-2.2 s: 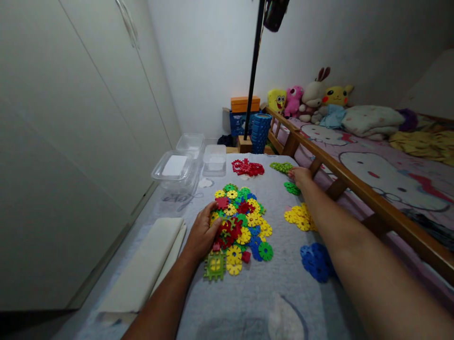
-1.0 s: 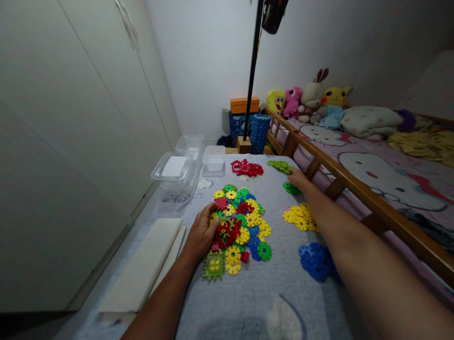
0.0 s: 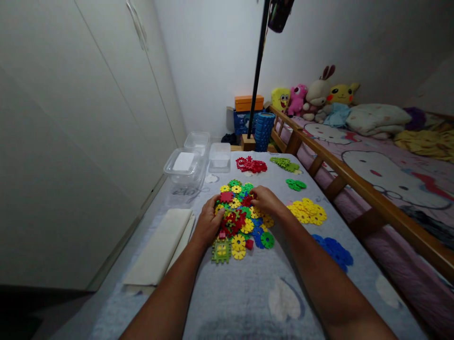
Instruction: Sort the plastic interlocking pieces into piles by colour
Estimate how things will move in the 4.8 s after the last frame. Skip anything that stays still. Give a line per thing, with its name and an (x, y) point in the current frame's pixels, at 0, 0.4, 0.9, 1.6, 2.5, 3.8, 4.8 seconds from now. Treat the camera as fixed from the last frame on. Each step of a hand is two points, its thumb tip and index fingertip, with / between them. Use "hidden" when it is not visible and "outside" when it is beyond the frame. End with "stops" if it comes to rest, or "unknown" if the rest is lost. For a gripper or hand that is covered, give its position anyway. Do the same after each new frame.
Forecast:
red gear-shaped piece: (248, 200) (248, 201) (258, 175) (259, 170) (258, 170) (258, 167) (263, 166)
right hand: (253, 201)/(249, 199) (251, 200)/(250, 198) (258, 173)/(263, 172) (257, 169)/(261, 166) (256, 177)/(255, 176) (257, 174)/(252, 172) (264, 175)/(264, 165)

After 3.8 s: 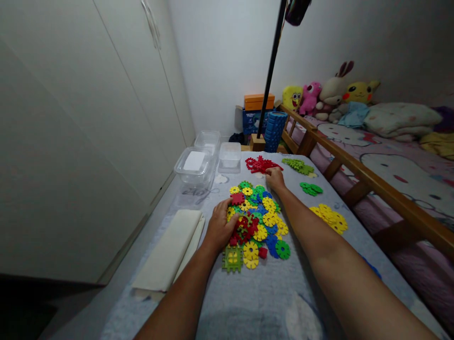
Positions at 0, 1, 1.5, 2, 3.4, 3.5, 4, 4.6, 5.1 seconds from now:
pinkish-red square piece: (238, 198) (238, 198) (238, 198) (238, 198) (260, 163) stops
light green toothed frame piece: (244, 225) (244, 225) (244, 225) (244, 225) (244, 225) (244, 225) (244, 225) (242, 216) (252, 196)
right hand: (268, 176)/(263, 173) (275, 177)/(275, 167) unknown

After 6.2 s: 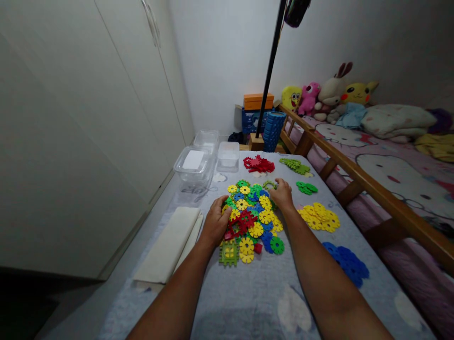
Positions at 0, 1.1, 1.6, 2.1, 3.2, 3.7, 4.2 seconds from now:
light green toothed frame piece: (270, 186) hidden (304, 168) (304, 170) (305, 170) hidden hidden
green flower disc: (256, 189) (256, 189) (256, 189) (256, 189) (256, 188) (295, 184) hidden

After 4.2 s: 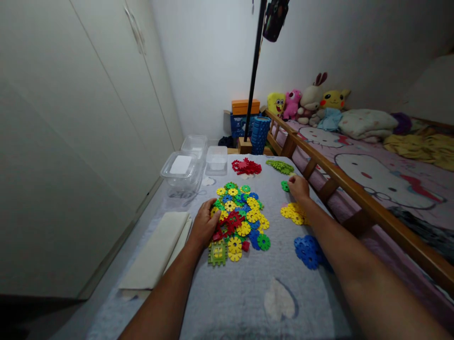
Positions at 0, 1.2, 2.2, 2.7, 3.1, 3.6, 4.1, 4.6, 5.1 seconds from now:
green flower disc: (231, 186) (231, 186) (230, 186) (235, 188) (278, 183) (285, 185) stops
light green toothed frame piece: hidden hidden hidden hidden (234, 192) (234, 192) (234, 192) (233, 192) (239, 181)

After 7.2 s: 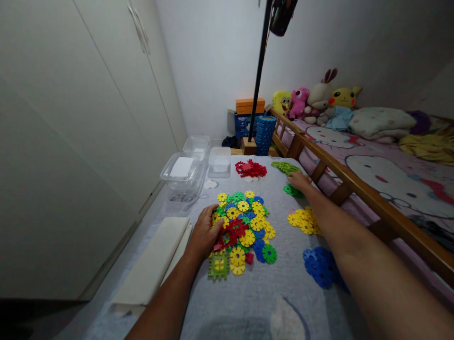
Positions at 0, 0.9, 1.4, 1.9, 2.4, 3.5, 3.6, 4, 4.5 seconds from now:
yellow flower disc: (258, 208) (256, 207) (256, 208) (264, 208) (316, 217) (317, 218) hidden hidden hidden
right hand: (289, 179)/(286, 179) (261, 208)/(255, 203) (257, 208)/(254, 204) (265, 204)/(261, 205) (319, 214)/(316, 213) (309, 260)/(306, 251) (310, 261)/(305, 252) (289, 254)/(285, 244) (276, 252)/(273, 250)

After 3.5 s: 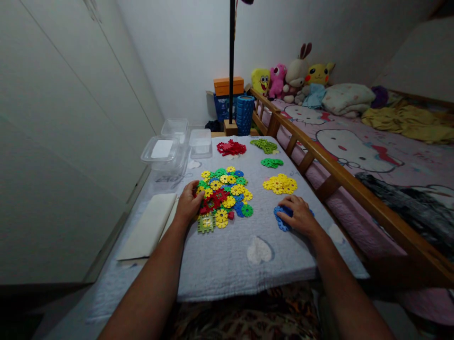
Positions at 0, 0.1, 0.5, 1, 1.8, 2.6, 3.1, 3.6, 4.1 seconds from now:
green flower disc: (247, 211) (247, 211) (247, 211) (249, 211) (268, 163) stops
yellow flower disc: hidden hidden hidden hidden (237, 190) (237, 190) (235, 191) (260, 179) (289, 182)
left hand: (204, 192)/(201, 183) (204, 192)/(201, 183) (203, 192)/(200, 183) (203, 192)/(200, 183) (203, 192)/(200, 184) (205, 194)/(203, 184) (209, 195)/(206, 187) (216, 212)/(211, 192) (212, 203)/(208, 192)
right hand: (278, 212)/(277, 207) (278, 213)/(276, 208) (262, 209)/(259, 203) (252, 210)/(250, 208) (273, 164)/(273, 163) (239, 195)/(236, 187) (236, 196)/(230, 185) (258, 181)/(257, 176) (290, 183)/(291, 182)

